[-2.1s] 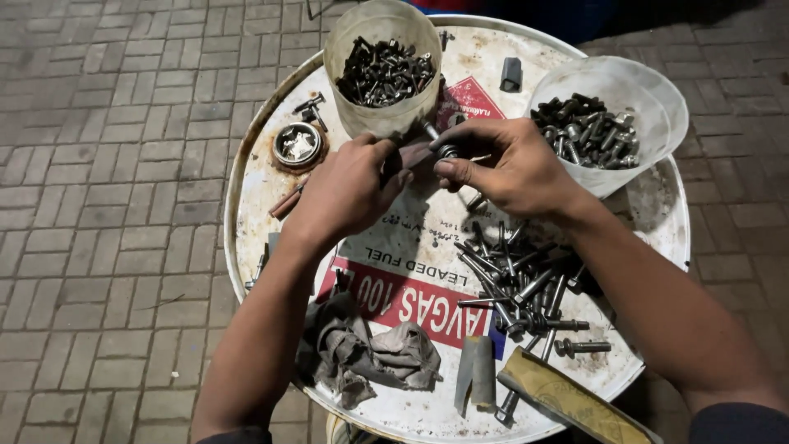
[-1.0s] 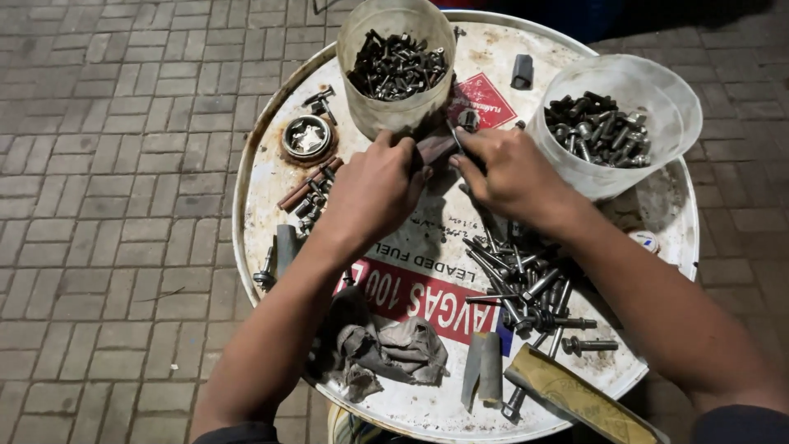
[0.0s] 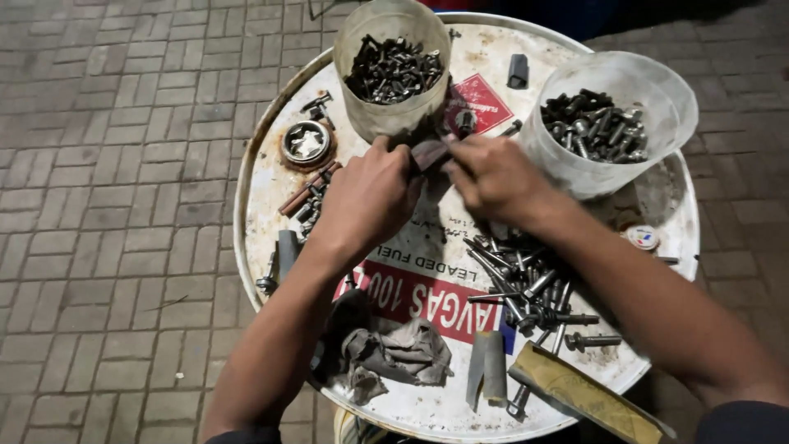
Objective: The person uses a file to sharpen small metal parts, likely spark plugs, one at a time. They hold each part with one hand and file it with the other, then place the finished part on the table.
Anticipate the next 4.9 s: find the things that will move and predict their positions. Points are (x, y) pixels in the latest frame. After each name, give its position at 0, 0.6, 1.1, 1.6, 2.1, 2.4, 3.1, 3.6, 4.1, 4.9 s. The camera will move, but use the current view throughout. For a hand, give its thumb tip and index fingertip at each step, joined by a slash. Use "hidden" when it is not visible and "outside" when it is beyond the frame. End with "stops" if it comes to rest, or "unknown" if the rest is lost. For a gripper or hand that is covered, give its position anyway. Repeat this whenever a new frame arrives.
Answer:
steel bolt: (449, 141) (474, 119) (452, 144) (452, 149) (432, 158) (430, 147) (431, 154) (445, 144) (434, 150) (438, 150)
right hand: (447, 172)/(446, 161) (466, 152)/(470, 141) (454, 170)/(448, 152) (452, 178)/(450, 162) (432, 179)/(437, 175) (439, 171)/(445, 160) (432, 184)/(426, 159) (438, 178)/(439, 152) (435, 179)/(432, 162) (432, 178)/(439, 166)

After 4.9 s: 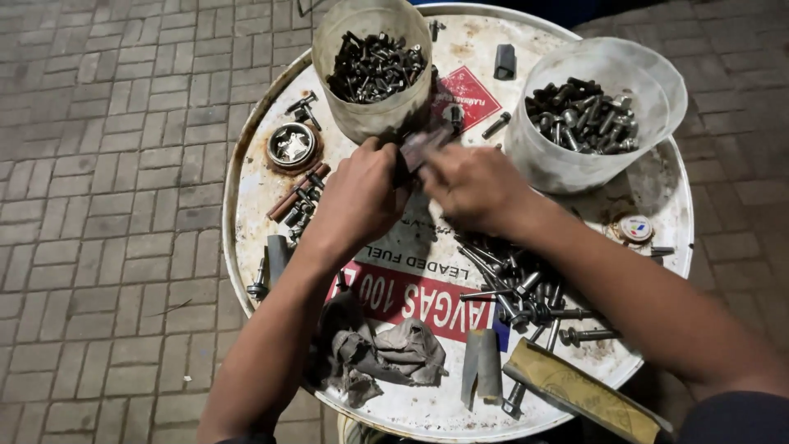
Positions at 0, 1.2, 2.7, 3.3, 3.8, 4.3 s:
steel bolt: (423, 150) (404, 148) (433, 147) (432, 148) (442, 129) (416, 148)
right hand: (418, 179)/(425, 166) (409, 186)/(421, 178) (424, 178)/(432, 176) (426, 179)/(434, 174) (440, 160)/(449, 148) (421, 184)/(412, 162)

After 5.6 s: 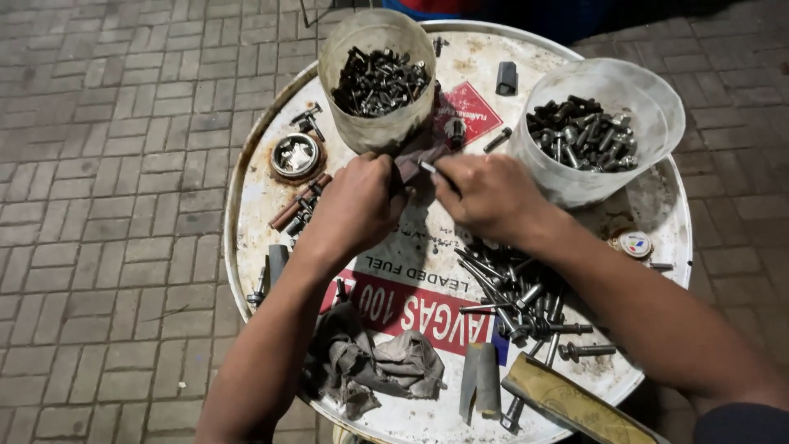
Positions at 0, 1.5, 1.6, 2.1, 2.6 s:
steel bolt: (430, 169) (439, 149) (438, 150) (405, 170) (444, 156)
left hand: (397, 200)/(388, 190) (398, 207)/(392, 192) (396, 208)/(392, 193) (403, 211)/(395, 195) (400, 218)/(392, 198)
right hand: (435, 184)/(444, 182) (447, 189)/(435, 151) (443, 188)/(431, 153) (415, 202)/(402, 178) (425, 194)/(415, 175)

